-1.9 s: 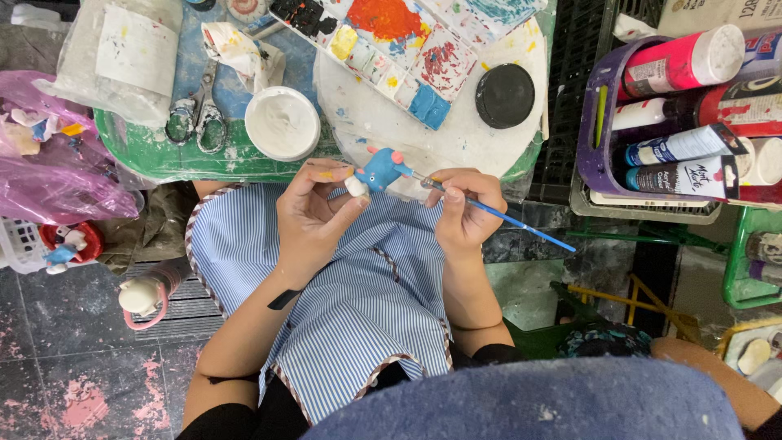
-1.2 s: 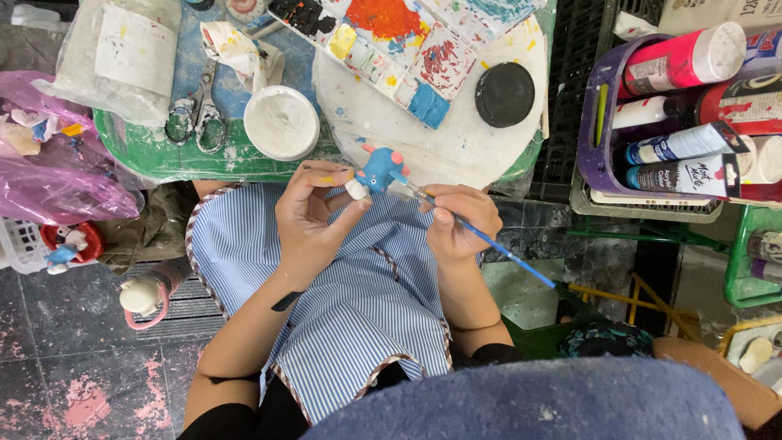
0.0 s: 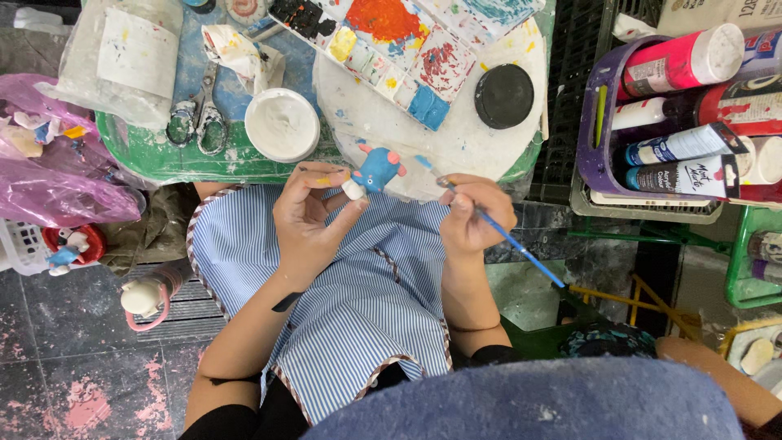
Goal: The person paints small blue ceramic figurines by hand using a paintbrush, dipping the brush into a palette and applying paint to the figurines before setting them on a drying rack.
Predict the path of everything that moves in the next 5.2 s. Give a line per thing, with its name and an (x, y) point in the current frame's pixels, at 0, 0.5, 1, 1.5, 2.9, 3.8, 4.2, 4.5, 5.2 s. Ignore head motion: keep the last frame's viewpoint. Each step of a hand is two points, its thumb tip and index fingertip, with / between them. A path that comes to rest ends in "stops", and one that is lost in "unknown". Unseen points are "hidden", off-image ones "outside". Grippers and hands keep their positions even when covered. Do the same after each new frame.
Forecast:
blue paintbrush: (492, 224) (454, 222) (463, 229) (459, 234) (469, 231) (468, 233) (461, 235) (464, 237) (462, 230)
left hand: (363, 205)/(345, 178) (341, 178)/(354, 161) (338, 181)/(360, 173) (333, 180)/(361, 179) (340, 184)/(362, 179) (347, 191)/(359, 184) (349, 192)/(359, 185) (351, 195)/(355, 185) (355, 195)/(350, 186)
right hand: (459, 196)/(460, 184) (430, 209)/(439, 199) (424, 209)/(433, 204) (417, 212)/(424, 211) (426, 215)/(438, 211) (421, 208)/(431, 206) (415, 210)/(428, 208) (417, 207)/(431, 205) (425, 211)/(435, 205)

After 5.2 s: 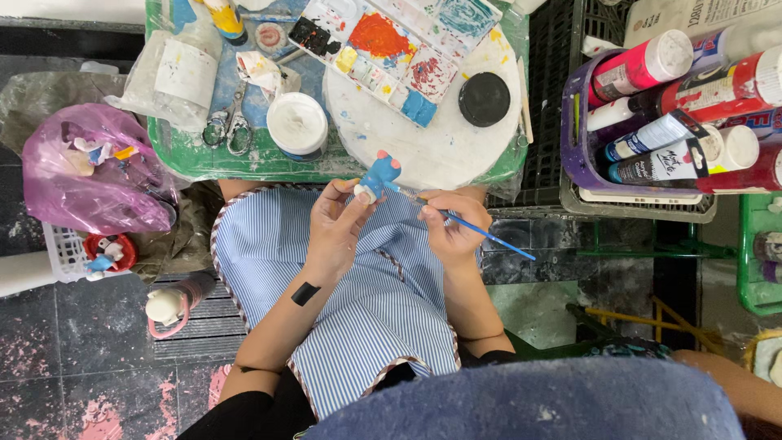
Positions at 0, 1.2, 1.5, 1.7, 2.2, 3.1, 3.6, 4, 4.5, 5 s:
blue figurine with white hat: (379, 176) (372, 170) (377, 163) (378, 158) (382, 171) (383, 180) (382, 178) (382, 179) (377, 179) (367, 168)
blue paintbrush: (462, 222) (483, 211) (492, 206) (494, 206) (481, 201) (471, 208) (454, 227) (453, 226) (493, 209) (497, 201)
left hand: (363, 194)/(359, 187) (369, 196)/(350, 182) (370, 192)/(359, 165) (365, 186)/(356, 161) (363, 202)/(357, 204) (365, 217)/(354, 220) (366, 218)/(357, 221) (367, 220)/(357, 223) (354, 214)/(345, 219) (345, 183)/(344, 175)
right hand: (426, 206)/(436, 201) (459, 197)/(470, 192) (471, 192)/(480, 188) (472, 192)/(481, 188) (452, 191)/(456, 187) (427, 190)/(433, 191) (409, 200)/(422, 200) (411, 195)/(424, 196) (460, 182)/(467, 184) (478, 184)/(478, 185)

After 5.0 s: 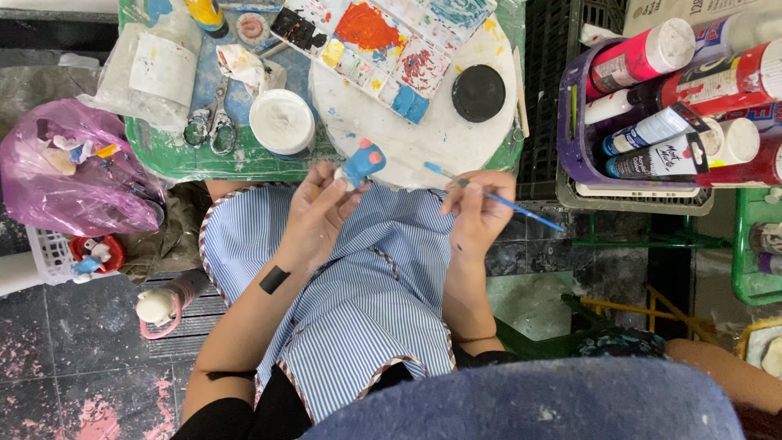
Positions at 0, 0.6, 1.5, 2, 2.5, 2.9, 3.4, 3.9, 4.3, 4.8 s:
blue figurine with white hat: (360, 165) (374, 171) (368, 171) (358, 194) (360, 193) (344, 186) (242, 178) (156, 147) (210, 160) (350, 137)
blue paintbrush: (494, 198) (475, 207) (476, 213) (467, 219) (468, 222) (532, 207) (522, 199) (503, 183) (525, 205) (528, 208)
left hand: (338, 181)/(337, 173) (348, 186)/(361, 178) (344, 186)/(342, 183) (336, 193)/(354, 183) (336, 194)/(347, 185) (317, 190)/(324, 181) (218, 189)/(214, 177) (129, 168)/(120, 153) (179, 172)/(167, 156) (320, 140)/(316, 120)
right hand: (475, 180)/(475, 182) (444, 183)/(449, 182) (442, 184)/(446, 184) (436, 208)/(439, 202) (436, 207)/(438, 202) (517, 184)/(512, 185) (512, 177)/(503, 168) (494, 158)/(495, 148) (527, 171)/(516, 155) (523, 177)/(524, 178)

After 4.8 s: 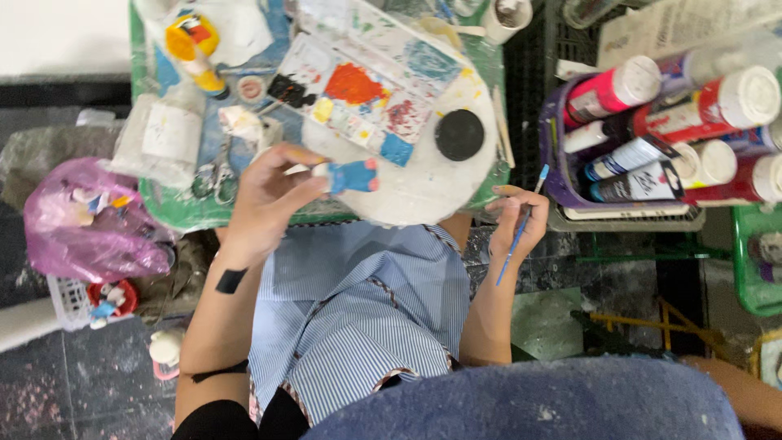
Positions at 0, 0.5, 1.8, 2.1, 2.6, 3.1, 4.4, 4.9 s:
blue figurine with white hat: (348, 177) (467, 133) (456, 146) (457, 143) (460, 138) stops
blue paintbrush: (522, 226) (508, 238) (495, 237) (490, 238) (489, 239) (502, 231) (434, 96) (394, 164)
white folding paint palette: (370, 73) (370, 73) (370, 73) (370, 73) (370, 73) (370, 73) (344, 73) (342, 88)
left hand: (322, 182)/(317, 164) (453, 136)/(450, 114) (455, 154)/(465, 142) (457, 140)/(473, 128) (465, 137)/(474, 126) (455, 131)/(470, 106) (179, 43)/(175, 35) (268, 80)/(270, 66)
right hand: (514, 198)/(515, 199) (494, 214)/(496, 214) (480, 212)/(481, 212) (473, 213)/(479, 213) (471, 214)/(476, 215) (493, 206)/(493, 201) (414, 82)/(427, 69) (382, 145)/(385, 138)

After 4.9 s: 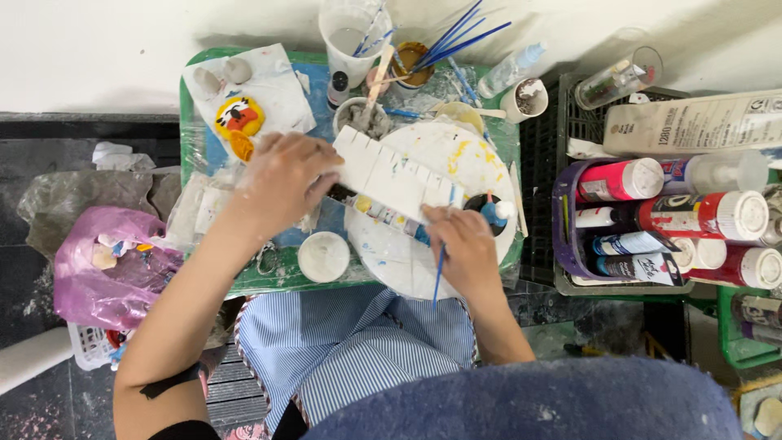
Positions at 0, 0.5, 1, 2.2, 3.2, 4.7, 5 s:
blue figurine with white hat: (132, 363) (132, 363) (132, 363) (132, 363) (339, 205) (366, 320) (365, 321)
blue paintbrush: (441, 251) (499, 272) (577, 256) (378, 224) (423, 260) (442, 358) (444, 362)
white folding paint palette: (396, 181) (403, 185) (423, 206) stops
left hand: (331, 177)/(334, 164) (350, 185)/(351, 170) (330, 164)/(336, 146) (296, 204)/(284, 182) (338, 214)/(333, 196) (348, 344)/(359, 305) (348, 340)/(360, 306)
right hand: (429, 231)/(435, 228) (479, 240)/(497, 249) (546, 230)/(579, 243) (361, 216)/(364, 202) (411, 244)/(395, 230) (415, 356)/(422, 344) (416, 360)/(422, 350)

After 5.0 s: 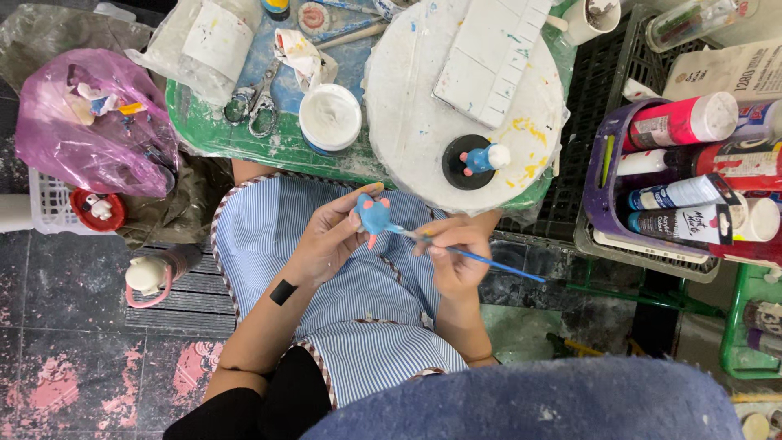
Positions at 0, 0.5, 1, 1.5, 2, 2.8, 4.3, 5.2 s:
blue figurine with white hat: (373, 216) (373, 220) (374, 220) (370, 219) (362, 208) (352, 208) (365, 208) (362, 220)
blue paintbrush: (466, 253) (475, 253) (481, 252) (466, 260) (483, 254) (462, 247) (461, 247) (463, 240)
left hand: (358, 212)/(377, 187) (362, 218)/(377, 188) (361, 218)/(376, 189) (360, 220)/(374, 189) (370, 223)/(364, 178) (369, 222)/(357, 187) (359, 216)/(368, 182) (349, 224)/(380, 197)
right hand: (434, 245)/(442, 237) (439, 243)/(438, 237) (439, 238)/(438, 233) (426, 244)/(425, 238) (449, 239)/(450, 231) (428, 235)/(432, 225) (436, 235)/(435, 228) (436, 241)/(433, 231)

